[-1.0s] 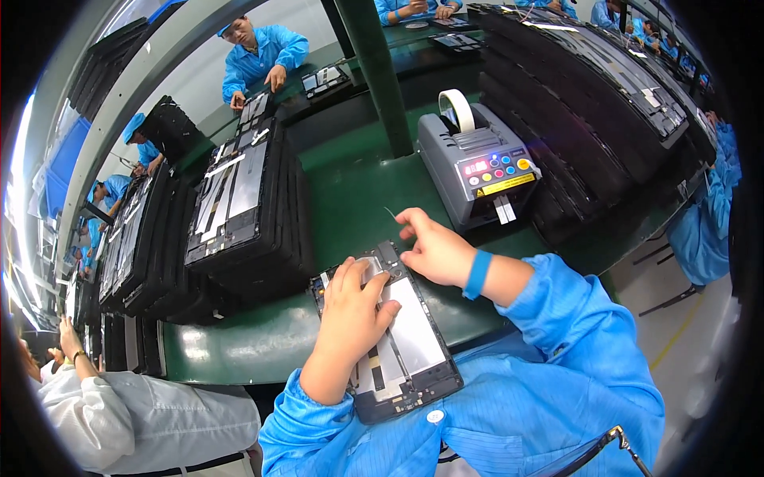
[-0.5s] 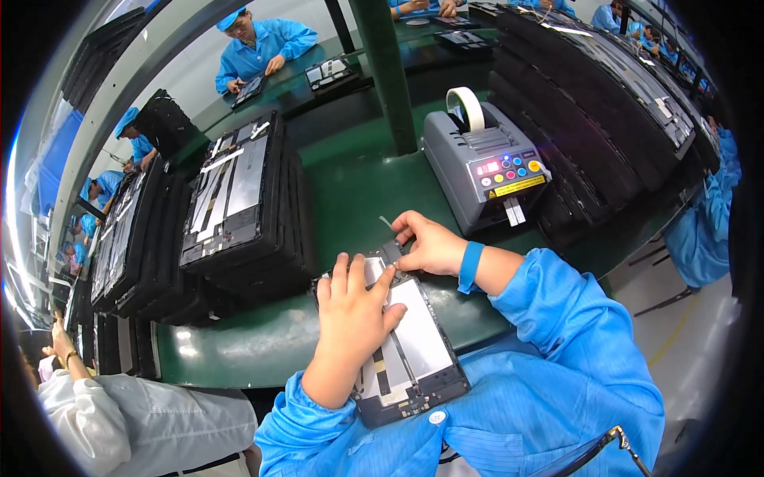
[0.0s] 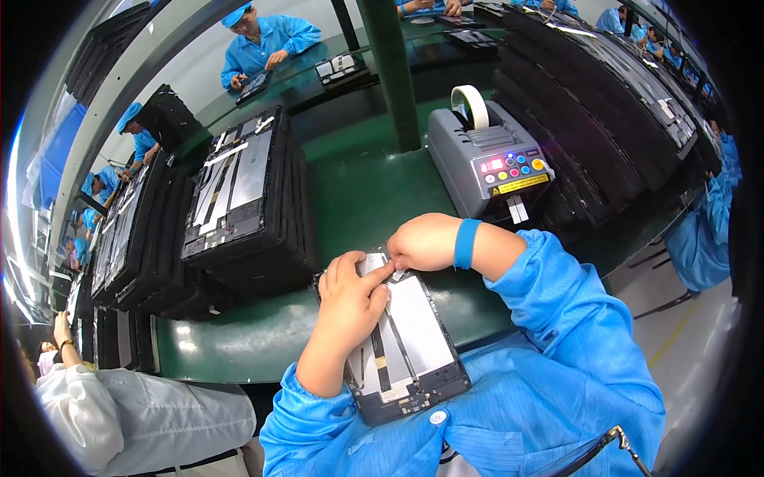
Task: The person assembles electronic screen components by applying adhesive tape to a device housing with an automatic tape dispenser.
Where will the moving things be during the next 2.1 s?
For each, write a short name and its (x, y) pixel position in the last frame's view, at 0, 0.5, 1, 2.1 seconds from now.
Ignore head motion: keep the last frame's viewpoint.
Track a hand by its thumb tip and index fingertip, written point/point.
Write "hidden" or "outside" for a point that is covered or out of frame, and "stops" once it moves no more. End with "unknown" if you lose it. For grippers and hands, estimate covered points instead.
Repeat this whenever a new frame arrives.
black tablet screen housing with silver panel: (394, 337) (394, 335) (385, 332) (625, 72)
left hand: (384, 293)/(388, 268) (389, 272)/(385, 266) (404, 421)/(349, 360) (246, 271)/(223, 256)
right hand: (398, 268)/(401, 261) (398, 248)/(409, 234) (442, 379)/(449, 320) (341, 312)/(327, 237)

